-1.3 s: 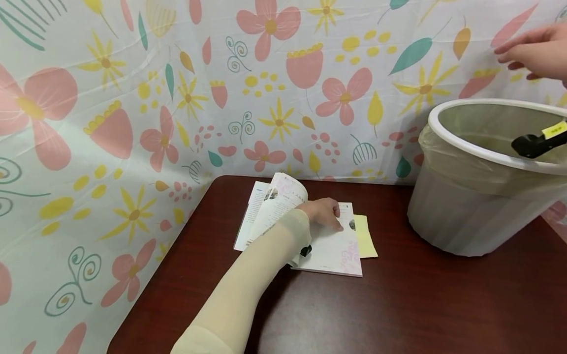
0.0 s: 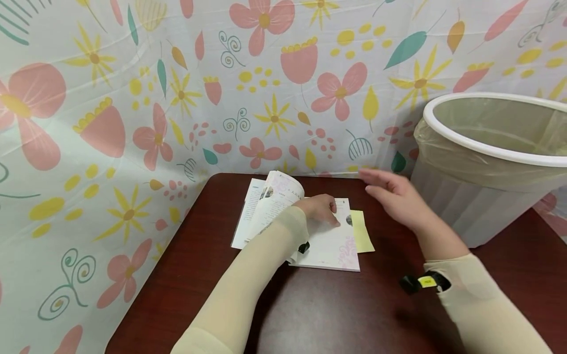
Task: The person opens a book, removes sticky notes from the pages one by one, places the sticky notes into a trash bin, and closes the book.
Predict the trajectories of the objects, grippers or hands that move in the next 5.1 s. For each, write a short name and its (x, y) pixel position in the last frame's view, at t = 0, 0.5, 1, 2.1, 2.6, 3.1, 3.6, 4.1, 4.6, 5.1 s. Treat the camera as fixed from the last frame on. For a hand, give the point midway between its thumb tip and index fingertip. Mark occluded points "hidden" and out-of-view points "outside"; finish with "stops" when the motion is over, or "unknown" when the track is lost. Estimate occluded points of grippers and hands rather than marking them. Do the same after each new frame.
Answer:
left hand: (345, 219) (345, 219) (345, 219) (345, 196) (329, 198) (304, 217) (292, 222) (285, 222) (281, 224) (273, 226)
right hand: (372, 180) (358, 210) (358, 211) (368, 202) (368, 201) (365, 199) (339, 189) (316, 197) (297, 216) (290, 230)

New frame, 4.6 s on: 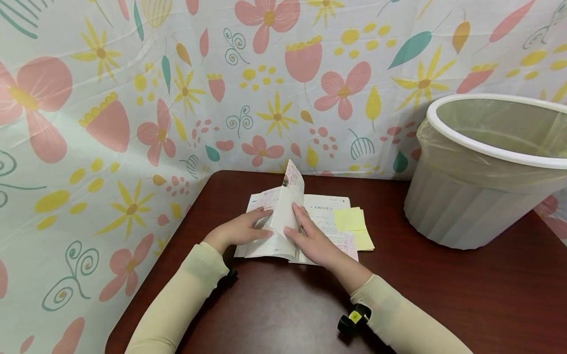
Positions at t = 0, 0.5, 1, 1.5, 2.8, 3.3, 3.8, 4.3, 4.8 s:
left hand: (282, 222) (274, 224) (262, 223) (257, 217) (281, 223) (286, 223) (293, 218) (306, 204) (325, 200)
right hand: (298, 214) (291, 228) (288, 239) (286, 248) (293, 247) (317, 232) (343, 225) (354, 217) (357, 213)

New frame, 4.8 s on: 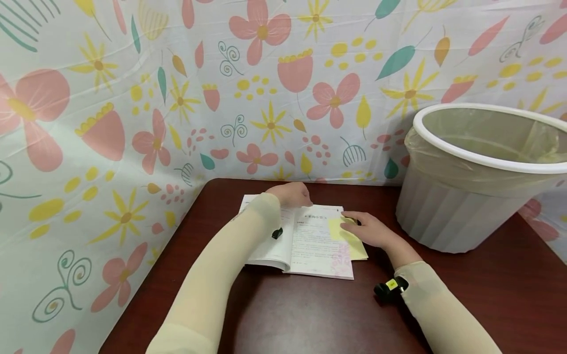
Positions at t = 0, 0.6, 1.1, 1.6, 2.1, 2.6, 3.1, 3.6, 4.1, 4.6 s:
yellow sticky note: (339, 229) (339, 229) (341, 228) (341, 226) (341, 226) (339, 227) (339, 229) (338, 231) (338, 234) (335, 242)
left hand: (318, 206) (333, 215) stops
right hand: (350, 219) (352, 219) (354, 218) (357, 212) (355, 211) (352, 218) (350, 221) (348, 224) (345, 224) (339, 229)

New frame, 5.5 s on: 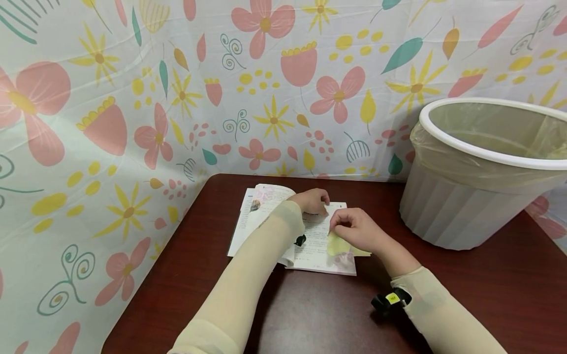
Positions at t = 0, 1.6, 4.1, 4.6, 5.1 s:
yellow sticky note: (339, 245) hidden (482, 141) hidden hidden

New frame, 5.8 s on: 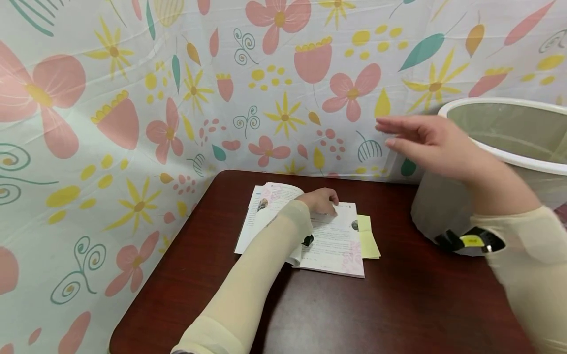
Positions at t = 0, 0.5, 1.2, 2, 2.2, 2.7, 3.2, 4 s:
left hand: (345, 210) (346, 210) (346, 211) (346, 211) (346, 211) (346, 210) (348, 208) (345, 191)
right hand: (390, 133) (373, 191) (361, 225) (366, 218) (373, 212) (374, 212) (373, 216) (368, 211)

